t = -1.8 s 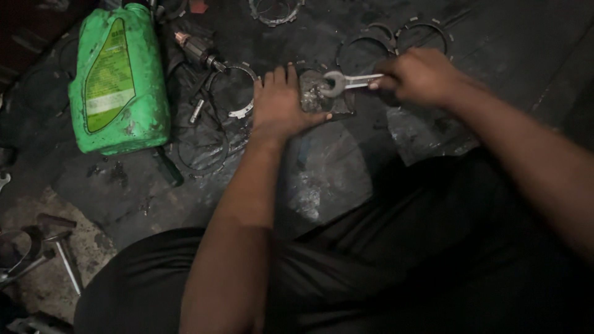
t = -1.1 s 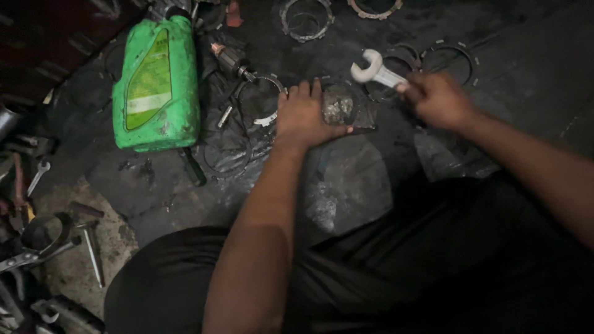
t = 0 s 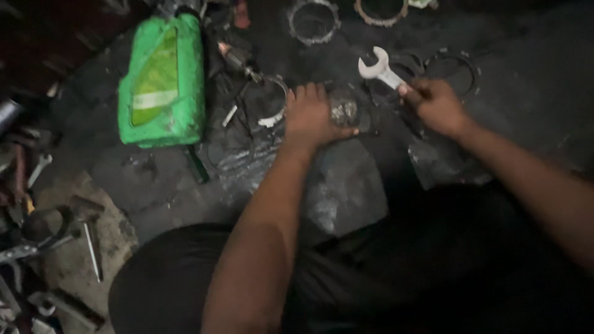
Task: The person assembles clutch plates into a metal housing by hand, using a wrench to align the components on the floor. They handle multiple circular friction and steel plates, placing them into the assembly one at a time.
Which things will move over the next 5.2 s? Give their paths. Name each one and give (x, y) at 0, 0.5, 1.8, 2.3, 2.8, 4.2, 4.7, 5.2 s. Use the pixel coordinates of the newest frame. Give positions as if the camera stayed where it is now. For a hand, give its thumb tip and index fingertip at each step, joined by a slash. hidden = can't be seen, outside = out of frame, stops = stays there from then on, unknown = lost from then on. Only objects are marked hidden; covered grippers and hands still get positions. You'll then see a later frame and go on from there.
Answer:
large silver open-end wrench: (395, 82) (396, 92) (396, 83) (394, 85) (392, 99) (391, 107) (391, 109) (393, 87)
right hand: (398, 87)/(399, 95) (404, 99)/(404, 103) (398, 95)/(401, 106) (399, 96)/(398, 103) (394, 107)/(403, 104) (390, 116)/(401, 112) (390, 116)/(403, 124) (394, 96)/(398, 105)

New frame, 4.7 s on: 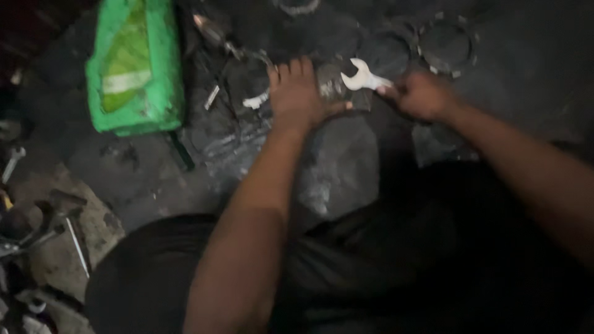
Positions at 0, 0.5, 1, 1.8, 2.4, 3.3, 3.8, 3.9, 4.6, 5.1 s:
large silver open-end wrench: (381, 83) (382, 59) (387, 60) (377, 80) (383, 67) (386, 48) (385, 58) (408, 35) (380, 77) (381, 75)
left hand: (348, 110)/(302, 57) (350, 106)/(302, 54) (350, 109)/(300, 55) (348, 107)/(300, 51) (352, 101)/(301, 50) (348, 104)/(297, 51) (354, 91)/(291, 44) (354, 98)/(300, 42) (352, 112)/(303, 48) (350, 110)/(301, 48)
right hand: (379, 91)/(394, 98) (383, 68)/(388, 78) (387, 79)/(395, 87) (384, 84)/(389, 87) (393, 77)/(400, 86) (391, 57)/(393, 61) (392, 62)/(395, 71) (411, 41)/(415, 56) (385, 86)/(390, 84) (383, 81)/(392, 93)

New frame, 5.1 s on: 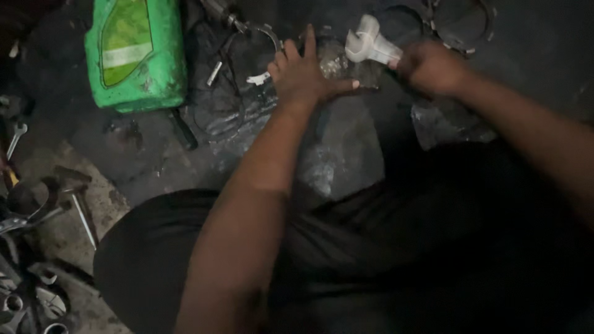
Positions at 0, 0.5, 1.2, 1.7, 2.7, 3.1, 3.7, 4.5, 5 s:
large silver open-end wrench: (389, 54) (391, 43) (386, 66) (397, 43) (397, 29) (378, 65) (390, 69) (385, 53) (383, 59)
left hand: (355, 90)/(306, 24) (356, 94)/(306, 27) (359, 89)/(308, 24) (342, 105)/(304, 27) (348, 94)/(300, 26) (349, 95)/(301, 27) (356, 96)/(305, 27) (350, 97)/(301, 27) (347, 96)/(298, 27)
right hand: (391, 61)/(399, 74) (389, 66)/(394, 76) (391, 71)/(400, 83) (403, 54)/(407, 54) (399, 41)/(403, 53) (383, 67)/(392, 69) (386, 71)/(400, 82) (388, 56)/(395, 70) (391, 62)/(395, 64)

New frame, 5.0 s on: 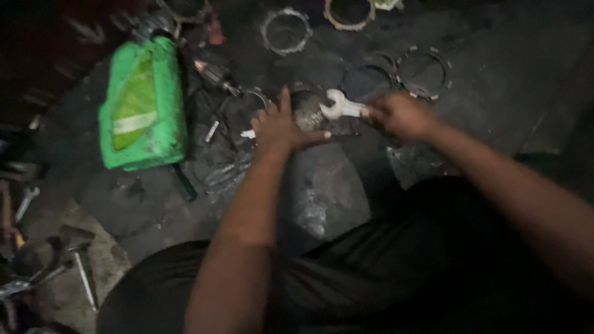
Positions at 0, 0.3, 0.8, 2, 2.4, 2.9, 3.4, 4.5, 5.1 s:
large silver open-end wrench: (357, 109) (358, 104) (364, 112) (376, 71) (364, 108) (365, 82) (360, 94) (360, 111) (363, 115)
left hand: (327, 141)/(282, 86) (330, 143)/(284, 89) (333, 139)/(290, 82) (331, 136)/(283, 83) (332, 135)/(282, 79) (328, 138)/(281, 84) (337, 132)/(277, 101) (336, 128)/(281, 102) (335, 137)/(291, 76)
right hand: (364, 112)/(368, 113) (363, 108)/(370, 103) (369, 111)/(376, 117) (374, 88)/(381, 94) (369, 109)/(376, 116) (367, 101)/(373, 111) (365, 104)/(376, 103) (357, 115)/(369, 115) (360, 120)/(369, 118)

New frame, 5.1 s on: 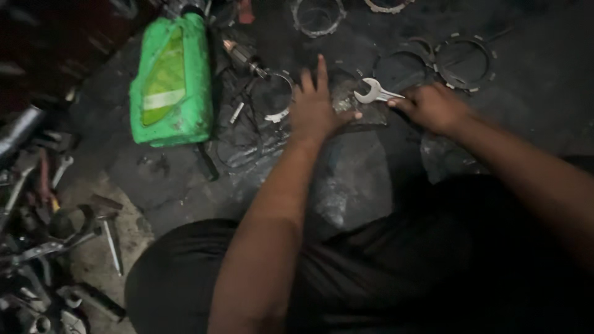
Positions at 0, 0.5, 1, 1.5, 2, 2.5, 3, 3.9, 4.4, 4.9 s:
large silver open-end wrench: (391, 96) (386, 92) (401, 70) (391, 91) (394, 69) (391, 92) (390, 63) (389, 90) (398, 58) (387, 93)
right hand: (387, 102)/(396, 101) (394, 96)/(399, 101) (397, 80)/(406, 84) (395, 100)/(403, 96) (389, 89)/(404, 85) (391, 104)/(403, 95) (396, 74)/(401, 81) (392, 91)/(398, 89) (396, 77)/(399, 78) (388, 90)/(399, 109)

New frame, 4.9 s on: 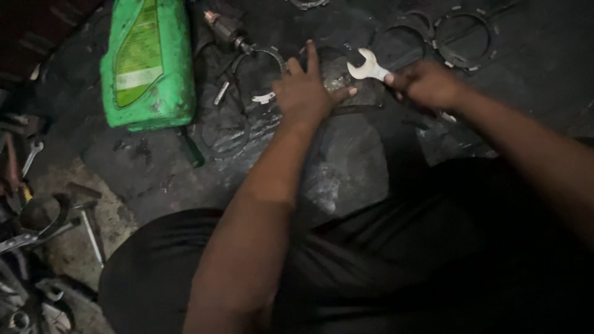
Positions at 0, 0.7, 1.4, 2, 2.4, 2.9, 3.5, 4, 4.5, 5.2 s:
large silver open-end wrench: (385, 76) (381, 72) (388, 73) (380, 67) (384, 71) (396, 42) (410, 26) (385, 64) (386, 76) (417, 16)
left hand: (354, 95)/(307, 39) (352, 99)/(305, 42) (352, 96)/(305, 38) (354, 94)/(306, 36) (358, 92)/(312, 27) (353, 95)/(312, 33) (352, 98)/(318, 30) (353, 96)/(317, 30) (354, 95)/(310, 29) (354, 89)/(301, 33)
right hand: (386, 73)/(398, 93) (386, 73)/(395, 75) (387, 78)/(397, 77) (377, 69)/(395, 79) (387, 76)/(401, 81) (392, 61)/(401, 80) (400, 58)/(413, 70) (388, 65)/(396, 71) (392, 68)/(401, 86) (416, 29)/(419, 58)

